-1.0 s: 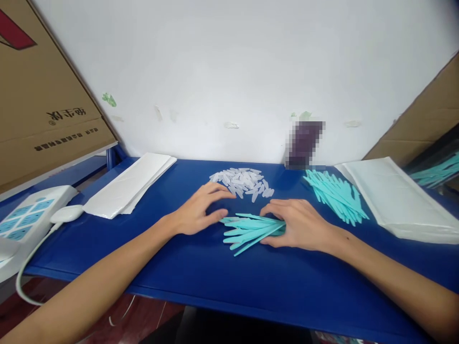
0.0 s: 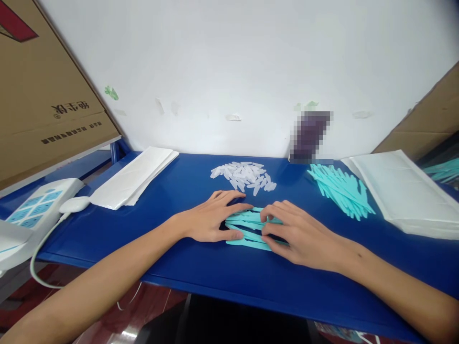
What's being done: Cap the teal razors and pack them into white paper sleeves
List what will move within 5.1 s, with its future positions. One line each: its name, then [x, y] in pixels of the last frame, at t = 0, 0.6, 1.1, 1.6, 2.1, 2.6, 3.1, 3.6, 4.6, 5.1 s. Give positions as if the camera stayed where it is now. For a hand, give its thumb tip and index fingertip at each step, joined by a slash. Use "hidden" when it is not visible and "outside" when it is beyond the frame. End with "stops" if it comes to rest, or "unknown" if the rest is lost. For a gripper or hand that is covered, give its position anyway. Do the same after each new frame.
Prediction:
bunch of teal razors: [251, 228] [254, 232] [254, 234] [256, 235] [256, 235] [255, 234] [257, 235] [257, 238] [262, 239] [261, 238]
single teal razor: hidden hidden hidden hidden hidden hidden hidden [252, 207] [262, 205] [314, 195]
left hand: [243, 238]/[255, 209] [244, 235]/[254, 208] [243, 230]/[254, 208] [242, 219]/[254, 207] [242, 211]/[252, 207] [244, 210]/[251, 205] [239, 198]/[249, 199] [235, 205]/[248, 202] [240, 221]/[250, 214] [234, 203]/[244, 202]
right hand: [265, 234]/[269, 241] [266, 233]/[260, 236] [267, 230]/[261, 234] [268, 227]/[262, 231] [268, 235]/[263, 237] [263, 234]/[255, 229] [266, 223]/[258, 220] [266, 229]/[259, 230] [274, 213]/[274, 218] [316, 194]/[322, 198]

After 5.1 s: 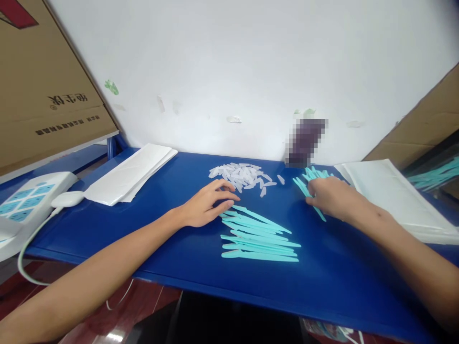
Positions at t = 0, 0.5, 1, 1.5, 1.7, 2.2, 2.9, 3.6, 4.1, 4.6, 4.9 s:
pair of teal razors: hidden hidden hidden hidden [257, 215] [258, 213] [273, 212] [267, 195] [265, 199] [260, 203] [259, 204]
translucent razor cap: hidden hidden hidden [236, 193] [234, 195] [235, 194] [234, 195] [221, 199] [232, 197] [236, 201] [237, 201]
left hand: [232, 203]/[241, 202] [234, 181]/[232, 189] [228, 185]/[238, 181] [231, 191]/[237, 190] [231, 192]/[234, 194] [233, 194]/[234, 194] [234, 193]/[230, 193] [218, 199]/[221, 195] [229, 200]/[229, 201] [236, 203]/[238, 202] [236, 203]/[237, 203]
right hand: [310, 198]/[315, 201] [265, 214]/[275, 220] [267, 214]/[278, 216] [263, 225]/[266, 226] [266, 221]/[268, 225] [269, 218]/[271, 220] [285, 221]/[290, 225] [282, 200]/[273, 196] [277, 206]/[265, 195] [276, 208]/[261, 201] [279, 207]/[261, 199]

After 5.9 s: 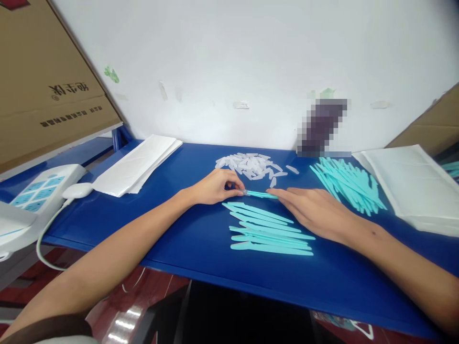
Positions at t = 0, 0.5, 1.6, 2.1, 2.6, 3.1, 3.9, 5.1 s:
pair of teal razors: hidden hidden [259, 210] [262, 210] [271, 199] [279, 177] [289, 175] [285, 178]
left hand: [245, 196]/[246, 194] [250, 197]/[250, 196] [224, 169]/[225, 165] [224, 171]/[225, 167] [219, 170]/[221, 168] [222, 170]/[223, 165] [223, 171]/[226, 169] [225, 173]/[231, 170]
right hand: [282, 200]/[266, 192] [278, 199]/[264, 193] [279, 217]/[278, 220] [282, 216]/[284, 218] [286, 210]/[292, 213] [287, 187]/[284, 194] [290, 185]/[283, 180] [289, 187]/[282, 191]

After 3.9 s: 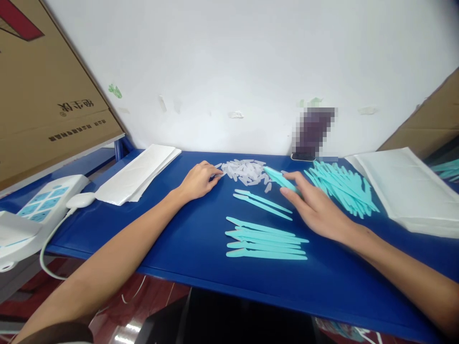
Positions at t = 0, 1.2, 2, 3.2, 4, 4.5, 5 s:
pair of teal razors: [282, 181] [279, 184] [278, 183] [289, 173] [273, 190] [276, 183] [266, 193]
translucent razor cap: hidden [227, 186] [228, 186] [276, 198] [276, 221] [246, 184] [244, 189]
left hand: [220, 178]/[224, 175] [222, 180]/[228, 177] [230, 187]/[236, 180] [258, 207]/[278, 198] [265, 223]/[274, 227] [245, 188]/[245, 185] [247, 192]/[247, 187]
right hand: [282, 190]/[277, 185] [282, 193]/[277, 196] [282, 192]/[279, 197] [279, 184]/[280, 195] [266, 204]/[264, 212] [283, 191]/[273, 187] [277, 198]/[268, 190]

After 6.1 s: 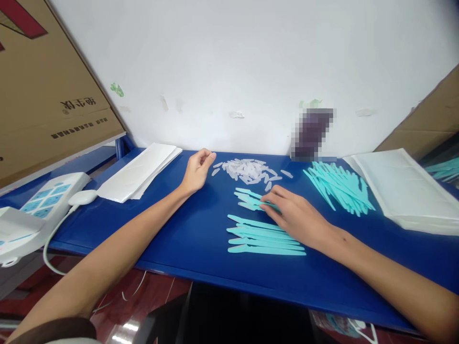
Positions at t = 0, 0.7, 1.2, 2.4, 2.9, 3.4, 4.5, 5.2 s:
bunch of teal razors: [265, 239] [265, 239] [265, 239] [265, 239] [262, 250] stops
pair of teal razors: hidden hidden hidden hidden [253, 226] [256, 229] [275, 177] [257, 191]
translucent razor cap: hidden hidden hidden hidden [222, 171] [224, 169] [235, 174] [233, 171]
left hand: [217, 155]/[211, 164] [220, 173]/[219, 166] [214, 173]/[217, 175] [218, 175]/[220, 172] [221, 175]/[224, 173] [228, 175]/[229, 166] [239, 166]/[225, 186] [232, 163]/[233, 179]
right hand: [264, 205]/[262, 204] [265, 215]/[266, 213] [266, 230]/[263, 226] [260, 226]/[263, 228] [264, 227]/[271, 232] [266, 229]/[274, 233] [278, 188]/[279, 194] [266, 198]/[259, 197]

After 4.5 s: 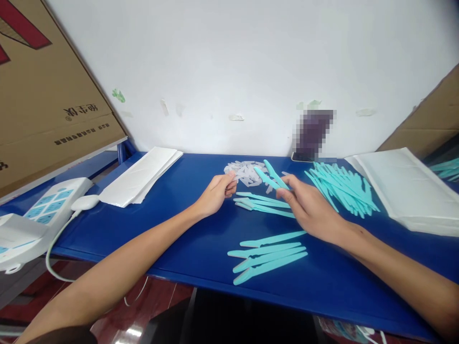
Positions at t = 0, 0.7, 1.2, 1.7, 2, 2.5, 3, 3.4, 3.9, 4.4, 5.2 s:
pair of teal razors: [275, 180] [258, 194] [255, 200] [254, 199] [255, 200] [257, 197] [267, 188] [267, 189] [263, 198] [263, 203] [264, 198]
translucent razor cap: [235, 177] [233, 174] [233, 174] [234, 175] [238, 176] [242, 167] [244, 177] [241, 178] [241, 190] [245, 196] [243, 194]
left hand: [239, 169]/[226, 189] [232, 166]/[233, 182] [236, 170]/[239, 177] [236, 170]/[240, 178] [239, 171]/[243, 185] [238, 168]/[243, 175] [246, 178]/[238, 177] [246, 181]/[239, 163] [251, 196]/[246, 193] [254, 206]/[244, 203] [234, 184]/[239, 181]
right hand: [279, 190]/[280, 196] [267, 201]/[260, 200] [262, 208]/[252, 206] [260, 210]/[248, 207] [261, 209]/[250, 211] [266, 202]/[259, 203] [272, 193]/[266, 193] [273, 195]/[266, 193] [273, 202]/[265, 204] [270, 209]/[261, 206] [271, 249]/[271, 243]

